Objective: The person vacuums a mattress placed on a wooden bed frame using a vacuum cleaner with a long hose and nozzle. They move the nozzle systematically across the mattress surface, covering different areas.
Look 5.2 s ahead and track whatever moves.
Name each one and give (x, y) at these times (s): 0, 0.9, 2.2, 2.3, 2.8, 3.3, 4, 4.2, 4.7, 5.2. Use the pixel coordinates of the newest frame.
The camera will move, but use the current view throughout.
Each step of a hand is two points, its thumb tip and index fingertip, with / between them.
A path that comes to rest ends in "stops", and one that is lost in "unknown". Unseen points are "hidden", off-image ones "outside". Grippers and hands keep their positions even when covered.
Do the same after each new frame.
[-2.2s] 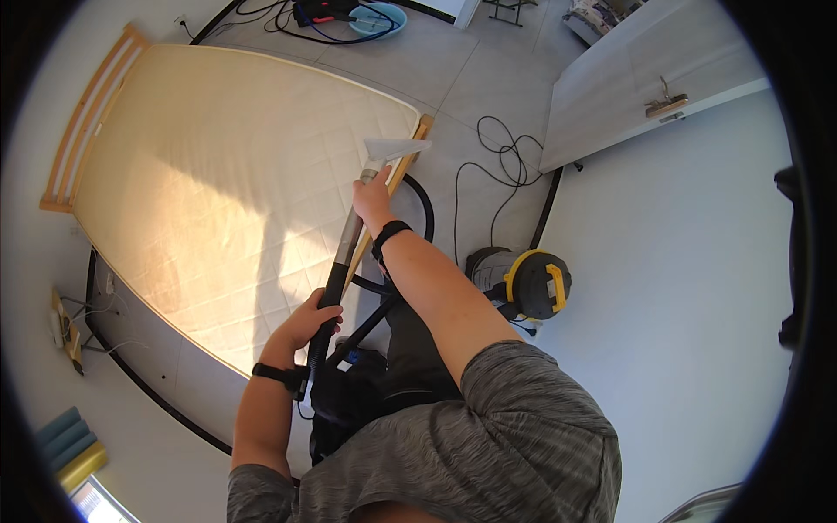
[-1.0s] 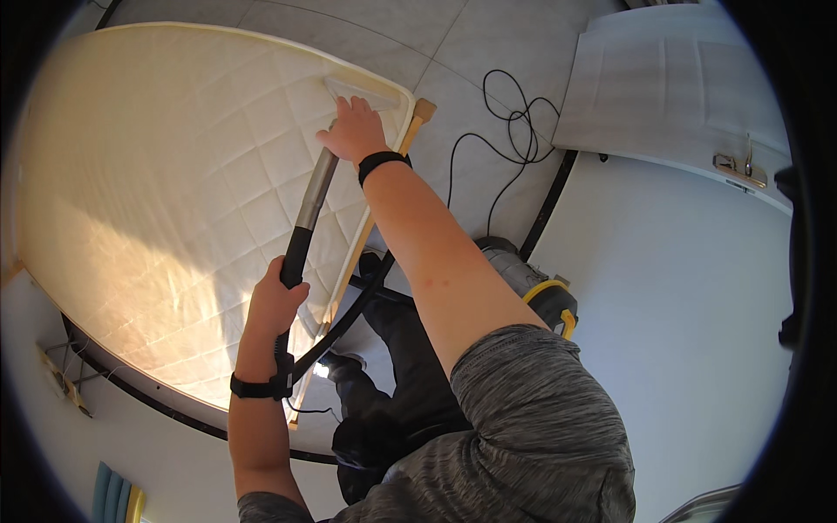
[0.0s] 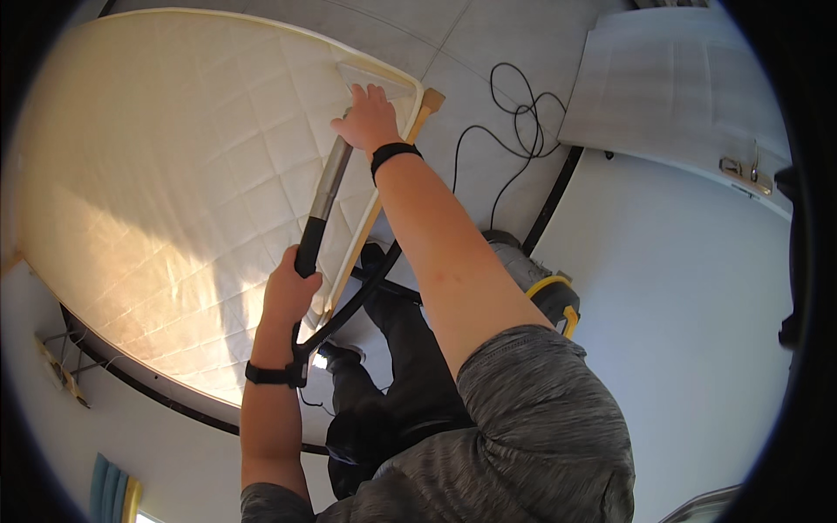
vacuum wand with clear nozzle and black hose: (326, 194) (311, 265) (295, 356) (293, 365) (285, 384) (284, 387) (284, 397) (279, 408) (273, 416) (274, 415)
left hand: (317, 273)/(300, 245) (307, 342)/(289, 316) (295, 416)/(282, 400) (292, 425)/(280, 408) (288, 432)/(279, 423) (289, 433)/(279, 425) (288, 440)/(277, 429) (283, 446)/(273, 434) (278, 452)/(268, 443) (281, 456)/(270, 445)
right hand: (339, 121)/(361, 85) (317, 191)/(337, 150) (295, 295)/(305, 260) (292, 309)/(300, 274) (282, 338)/(289, 303) (280, 342)/(287, 307) (282, 353)/(287, 325) (277, 367)/(283, 342) (269, 378)/(275, 350) (271, 374)/(277, 345)

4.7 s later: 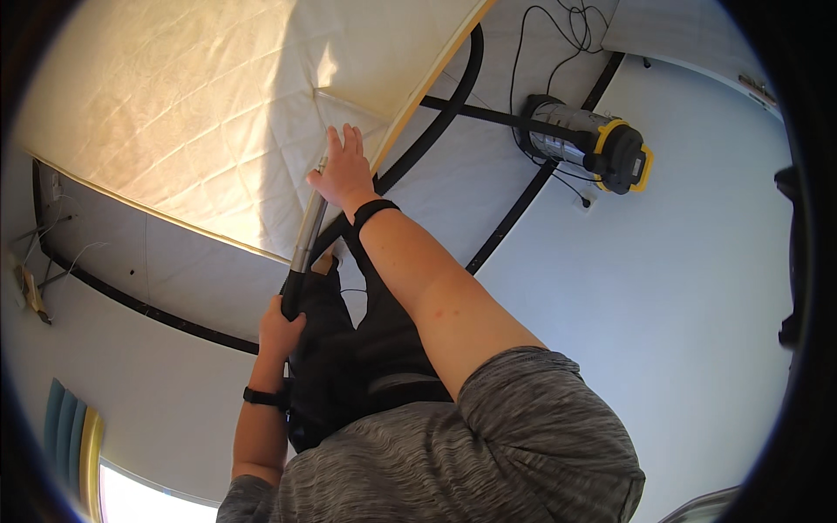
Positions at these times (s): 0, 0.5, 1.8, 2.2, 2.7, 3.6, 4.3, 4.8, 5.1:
vacuum wand with clear nozzle and black hose: (307, 242) (312, 235) (281, 311) (287, 298) (269, 313) (268, 331) outside outside outside
left hand: (302, 315)/(286, 303) (310, 315)/(291, 300) (281, 386)/(261, 366) (298, 385)/(270, 365) (270, 387)/(252, 364) (277, 421)/(256, 397) (427, 74)/(392, 34) outside outside
right hand: (314, 174)/(334, 131) (321, 167)/(340, 123) (284, 256)/(298, 215) (277, 234)/(292, 196) (272, 243)/(286, 212) (265, 254)/(282, 207) outside outside outside

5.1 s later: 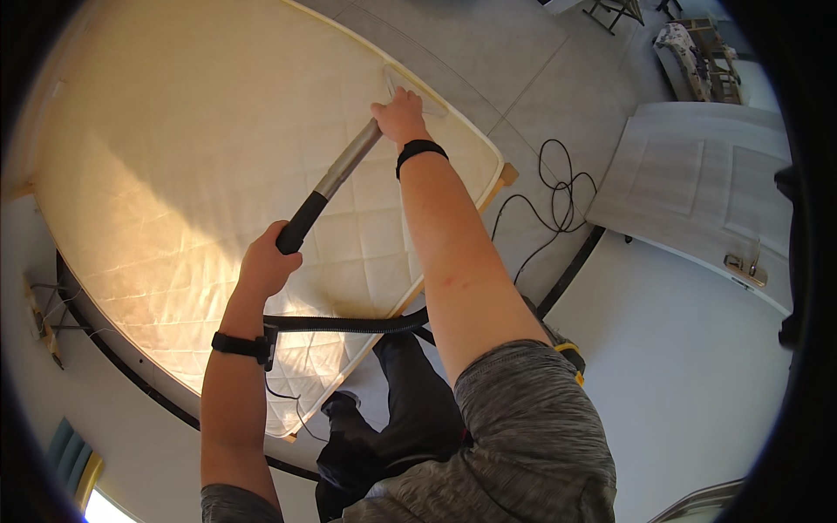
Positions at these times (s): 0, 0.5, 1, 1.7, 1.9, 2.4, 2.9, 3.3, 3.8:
vacuum wand with clear nozzle and black hose: (340, 171) (325, 199) (325, 206) (314, 227) (309, 238) (301, 270) (280, 301) (248, 346) (241, 356)
left hand: (298, 254)/(289, 225) (283, 286)/(274, 253) (285, 297)/(276, 266) (273, 317)/(267, 288) (272, 327)/(264, 298) (273, 364)/(262, 343) (258, 384)/(247, 361) (236, 414)/(225, 394) (236, 420)/(224, 404)
right hand: (375, 106)/(399, 89) (362, 127)/(386, 110) (359, 136)/(383, 113) (346, 152)/(371, 128) (343, 162)/(366, 138) (323, 192)/(344, 163) (299, 230)/(320, 196) (259, 285)/(280, 250) (250, 300)/(267, 265)

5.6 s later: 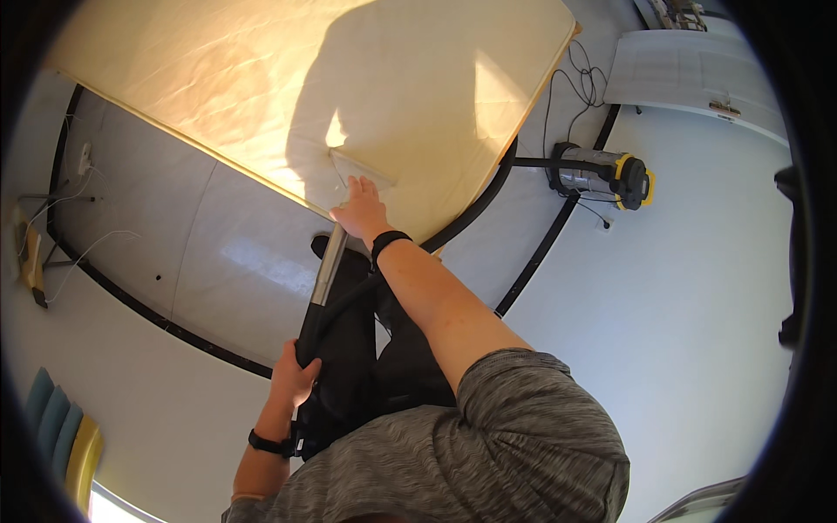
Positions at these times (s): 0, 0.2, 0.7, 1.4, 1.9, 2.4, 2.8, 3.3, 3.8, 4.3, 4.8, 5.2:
vacuum wand with clear nozzle and black hose: (327, 271) (326, 270) (299, 291) (262, 290) (238, 115) outside outside (401, 13) outside hidden hidden hidden
left hand: (321, 360)/(301, 341) (316, 362)/(295, 341) (281, 379)/(262, 358) (214, 386)/(205, 360) (190, 274)/(186, 250) (293, 90)/(295, 84) (324, 64)/(326, 67) (327, 78)/(331, 82) (365, 83)/(378, 67) unknown
right hand: (337, 211)/(356, 177) (333, 212)/(350, 178) (312, 233)/(334, 203) (352, 240)/(374, 213) (354, 280)/(363, 265) (406, 348)/(417, 328) (324, 385)/(331, 371) (323, 403)/(332, 381) (483, 356)/(516, 351) (568, 238)/(555, 226) (518, 147)/(593, 178) (393, 246)/(415, 198)

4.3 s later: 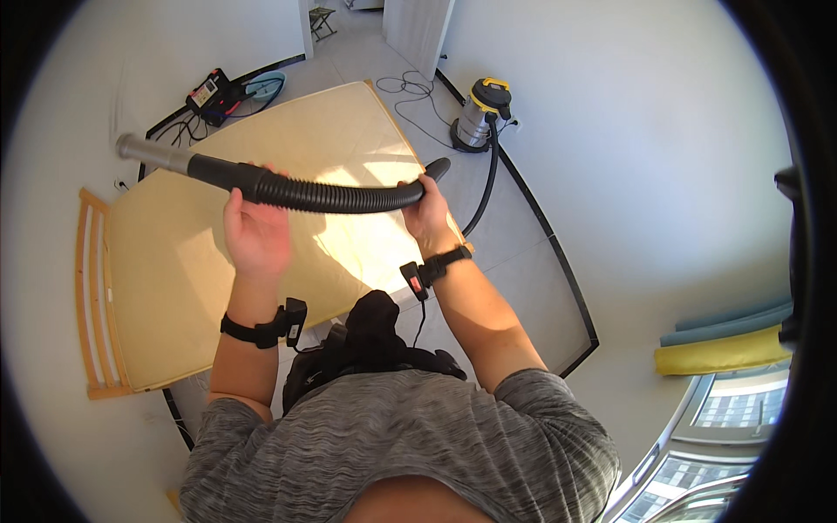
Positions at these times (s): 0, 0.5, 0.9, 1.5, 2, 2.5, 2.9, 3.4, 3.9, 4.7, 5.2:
vacuum wand with clear nozzle and black hose: (167, 158) (124, 245) (176, 180) (299, 225) (292, 209) (301, 231) (311, 249) (323, 281) (331, 319) (342, 362) (335, 233)
left hand: (241, 189)/(243, 160) (175, 184)/(182, 174) (228, 204)/(235, 205) (316, 274)/(307, 275) (305, 239)/(301, 243) (316, 266)/(311, 270) (330, 285)/(323, 288) (345, 319)/(338, 324) (353, 362)/(347, 364) (364, 412)/(354, 409) (357, 264)/(350, 270)
right hand: (421, 174)/(419, 177) (368, 183)/(400, 150) (398, 263)/(385, 240) (299, 235)/(310, 211) (293, 209)/(291, 189) (296, 225)/(296, 201) (299, 245)/(300, 228) (310, 276)/(311, 259) (318, 312)/(320, 292) (334, 353)/(337, 353) (325, 227)/(321, 210)

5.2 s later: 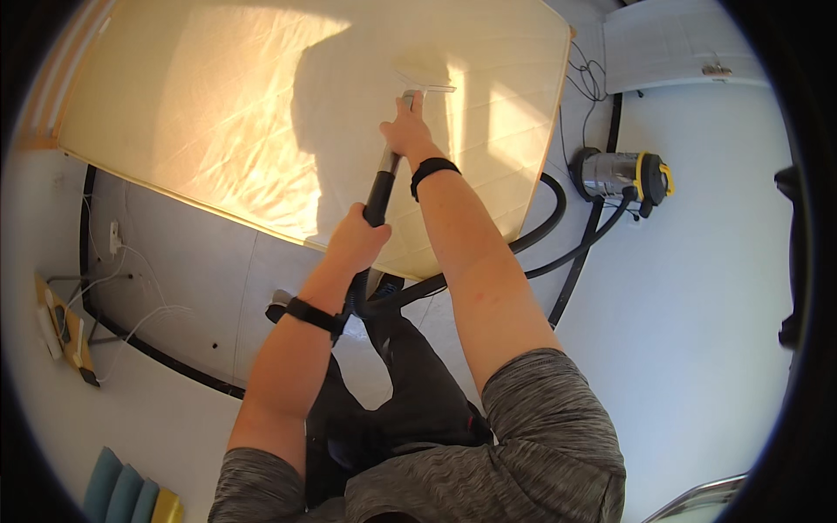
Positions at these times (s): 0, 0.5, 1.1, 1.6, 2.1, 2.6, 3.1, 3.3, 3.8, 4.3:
vacuum wand with clear nozzle and black hose: (392, 153) (356, 221) (304, 340) (458, 301) (675, 292) (681, 238) (708, 211) (717, 191) (708, 155) (667, 203)
left hand: (384, 229)/(367, 220) (349, 309)/(330, 299) (298, 415)/(285, 400) (393, 405)/(380, 375) (570, 365)/(575, 334) (606, 300)/(605, 272) (657, 265)/(654, 244) (663, 254)/(657, 231) (665, 226)/(651, 202) (644, 302)/(627, 290)
right hand: (386, 130)/(402, 104) (356, 203)/(366, 170) (302, 319)/(306, 288) (508, 242)/(490, 230) (748, 236)/(740, 218) (729, 198)/(723, 189) (747, 172)/(735, 164) (753, 151)/(746, 147) (739, 103)/(733, 101) (686, 120)/(669, 119)

